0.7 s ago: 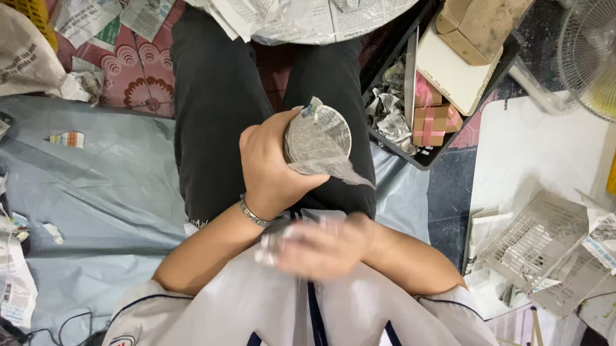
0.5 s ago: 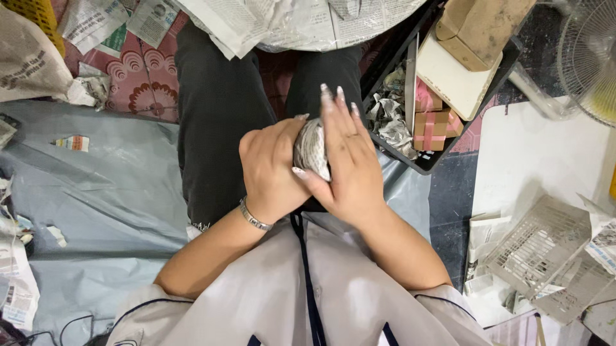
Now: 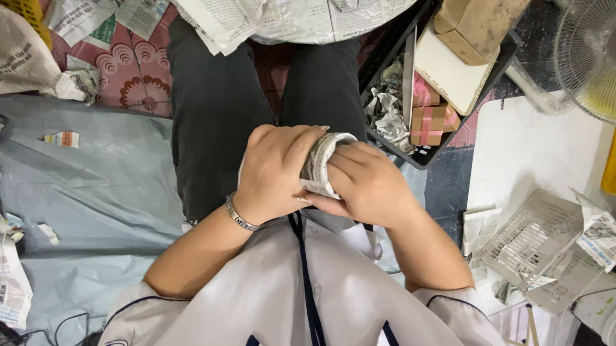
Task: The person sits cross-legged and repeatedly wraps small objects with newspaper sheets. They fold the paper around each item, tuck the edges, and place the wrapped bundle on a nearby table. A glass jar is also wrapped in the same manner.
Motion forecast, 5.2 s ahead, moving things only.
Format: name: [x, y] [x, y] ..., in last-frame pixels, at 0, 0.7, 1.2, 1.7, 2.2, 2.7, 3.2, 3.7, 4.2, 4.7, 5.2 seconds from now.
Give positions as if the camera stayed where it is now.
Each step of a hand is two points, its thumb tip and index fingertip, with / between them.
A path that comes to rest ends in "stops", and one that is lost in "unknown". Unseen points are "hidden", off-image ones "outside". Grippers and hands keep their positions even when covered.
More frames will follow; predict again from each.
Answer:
newspaper-wrapped cylindrical item: [322, 163] [307, 159] [351, 189] [366, 157] [367, 137] [362, 142] [336, 154] [307, 174] [320, 157] [334, 157] [333, 146]
left hand: [333, 179]/[321, 128] [331, 196]/[345, 200] [328, 211]/[344, 230] [323, 169]/[362, 181] [319, 171]/[347, 140] [323, 191]/[345, 148] [321, 176]/[365, 178] [315, 166]/[314, 124] [339, 184]/[321, 127] [344, 190]/[319, 125] [343, 176]/[317, 125]
right hand: [308, 200]/[316, 169] [352, 224]/[326, 161] [331, 228]/[307, 177] [354, 210]/[347, 148] [379, 173]/[353, 131] [397, 162]/[354, 137] [371, 198]/[337, 161] [375, 170]/[335, 160] [311, 197]/[345, 163] [391, 160]/[423, 133] [325, 173]/[341, 163]

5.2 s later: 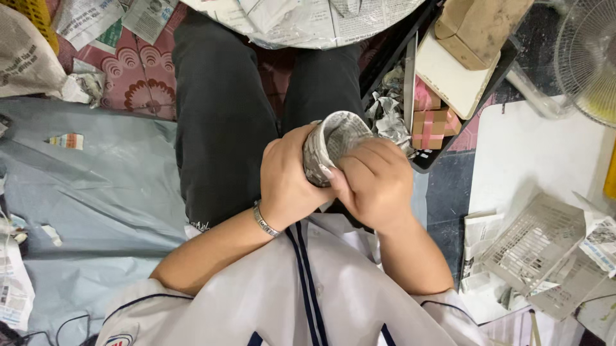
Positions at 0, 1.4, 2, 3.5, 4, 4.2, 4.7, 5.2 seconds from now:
newspaper-wrapped cylindrical item: [333, 147] [346, 187] [338, 194] [357, 180] [370, 183] [373, 181] [368, 176] [366, 168]
left hand: [342, 177]/[316, 126] [316, 211]/[343, 227] [335, 196]/[356, 172] [334, 179]/[342, 168] [355, 167]/[369, 142] [352, 160]/[366, 146] [359, 211]/[368, 166] [352, 169]/[360, 160]
right hand: [324, 174]/[341, 165] [360, 155]/[336, 155] [339, 173]/[331, 161] [351, 164]/[349, 143] [372, 167]/[368, 141] [355, 184]/[363, 148] [337, 194]/[351, 146] [358, 201]/[396, 153]

